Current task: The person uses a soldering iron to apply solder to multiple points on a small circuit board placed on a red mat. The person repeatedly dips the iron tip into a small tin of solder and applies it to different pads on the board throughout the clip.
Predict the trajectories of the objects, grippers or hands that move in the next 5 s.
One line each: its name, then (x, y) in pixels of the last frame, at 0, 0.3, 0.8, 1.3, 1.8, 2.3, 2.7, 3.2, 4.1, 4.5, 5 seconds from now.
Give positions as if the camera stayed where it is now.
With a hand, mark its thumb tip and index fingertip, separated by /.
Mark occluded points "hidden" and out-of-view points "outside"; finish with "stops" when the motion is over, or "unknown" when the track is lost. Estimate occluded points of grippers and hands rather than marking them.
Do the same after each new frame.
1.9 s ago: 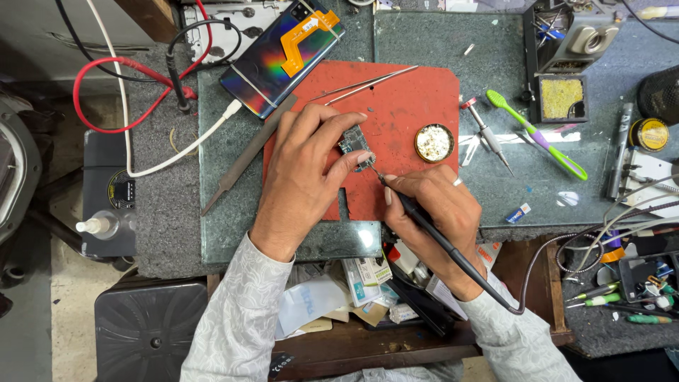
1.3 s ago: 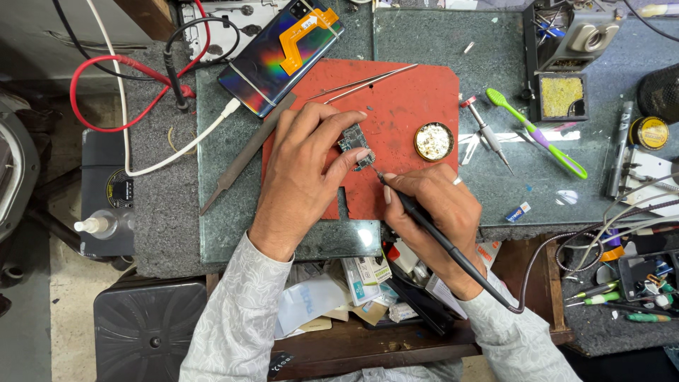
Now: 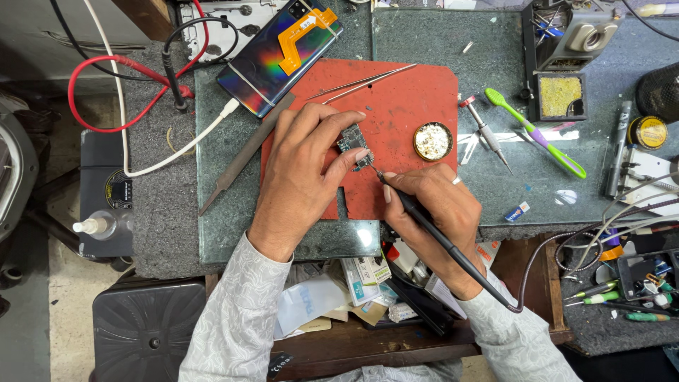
left hand: (368, 160)/(360, 117) (367, 159)/(360, 118) (367, 158)/(360, 117) (367, 159)/(361, 118) (366, 159)/(360, 117) (368, 160)/(360, 117) (367, 158)/(359, 117) (358, 149)/(360, 116) stops

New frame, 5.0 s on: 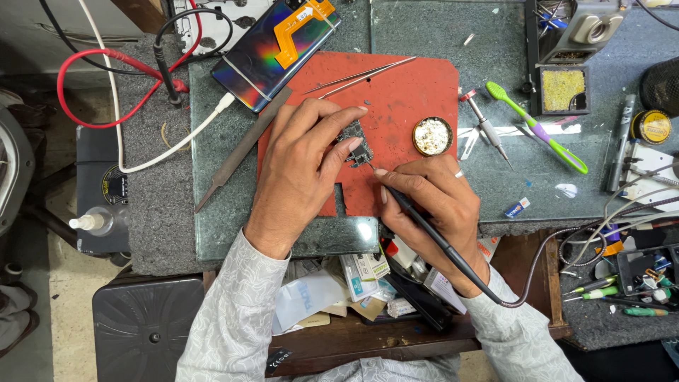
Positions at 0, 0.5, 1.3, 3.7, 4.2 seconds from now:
black soldering iron: (432, 231) (432, 233) (454, 217) (651, 43) (674, 41)
right hand: (387, 190)/(384, 175) (388, 191)/(385, 176) (419, 174)/(427, 163) outside (651, 62)/outside

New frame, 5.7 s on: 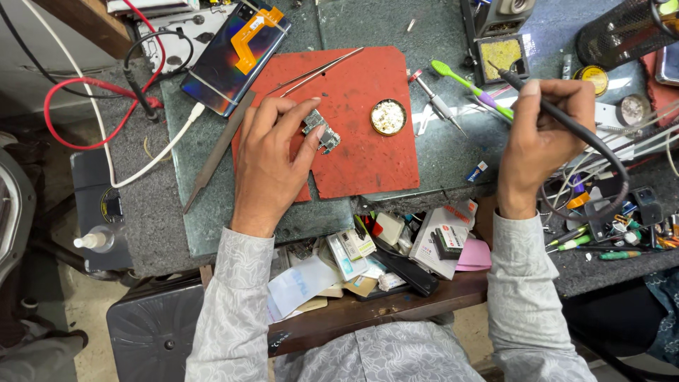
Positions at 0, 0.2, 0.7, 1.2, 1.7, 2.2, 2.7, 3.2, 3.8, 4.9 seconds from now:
black soldering iron: (552, 108) (511, 139) (403, 191) (379, 195) (380, 197) (382, 198) (385, 198) (386, 200) (386, 202) (403, 210)
small circuit board: (321, 132) (320, 133) (315, 136) (313, 137) (313, 137) (312, 136) (314, 136) (314, 137) (313, 136) (317, 144)
right hand: (535, 76)/(535, 93) (489, 107)/(482, 105) (364, 167)/(374, 160) (350, 175)/(358, 168) (348, 173)/(357, 168) (348, 174)/(357, 169) (347, 175)/(354, 169) (350, 174)/(359, 171) (349, 175)/(359, 172) (359, 174)/(363, 165)

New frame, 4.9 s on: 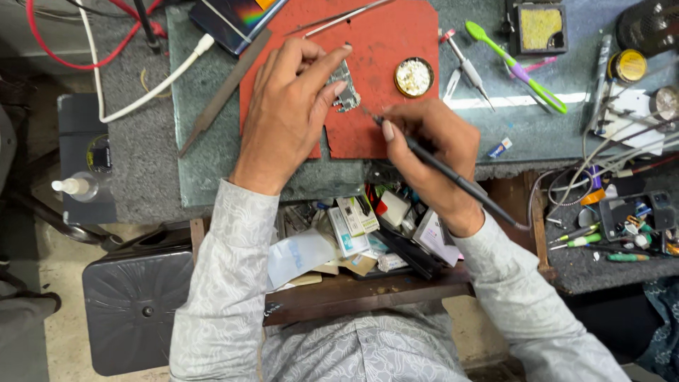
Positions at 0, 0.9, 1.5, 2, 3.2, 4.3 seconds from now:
small circuit board: (344, 88) (352, 83) (351, 88) (355, 80) (350, 84) (339, 83)
left hand: (343, 89)/(342, 50) (351, 87)/(356, 47) (348, 91)/(359, 52) (349, 88)/(364, 43) (345, 96)/(358, 47) (346, 90)/(323, 59)

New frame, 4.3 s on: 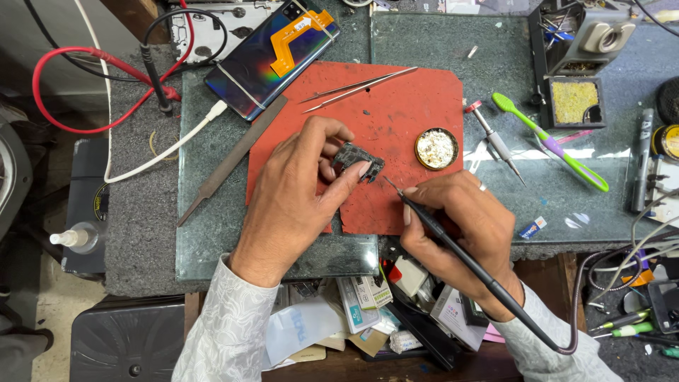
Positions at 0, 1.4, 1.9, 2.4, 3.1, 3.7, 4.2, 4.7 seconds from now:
small circuit board: (358, 162) (362, 176) stops
left hand: (364, 169)/(342, 138) (375, 198)/(361, 165) stops
right hand: (409, 209)/(417, 199) (404, 201)/(407, 182) stops

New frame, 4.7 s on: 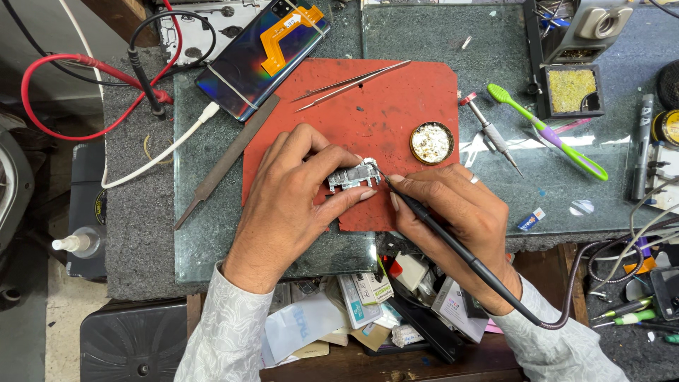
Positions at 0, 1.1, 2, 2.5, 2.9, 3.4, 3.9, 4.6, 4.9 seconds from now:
black soldering iron: (457, 247) (460, 248) (462, 246) (462, 245) (460, 246) (457, 247) (458, 247) (460, 251) (472, 242)
left hand: (370, 199)/(352, 167) (371, 197)/(354, 166) (371, 198)/(355, 164) (371, 198)/(355, 164) (371, 199)/(355, 170) (371, 200)/(357, 173) (373, 201)/(356, 173) (356, 163)/(345, 157) (356, 151)/(347, 138)
right hand: (397, 200)/(398, 182) (399, 200)/(400, 182) (405, 198)/(410, 184) (406, 199)/(408, 186) (405, 200)/(407, 187) (400, 201)/(402, 188) (399, 200)/(402, 187) (401, 200)/(405, 188) (409, 195)/(415, 182)

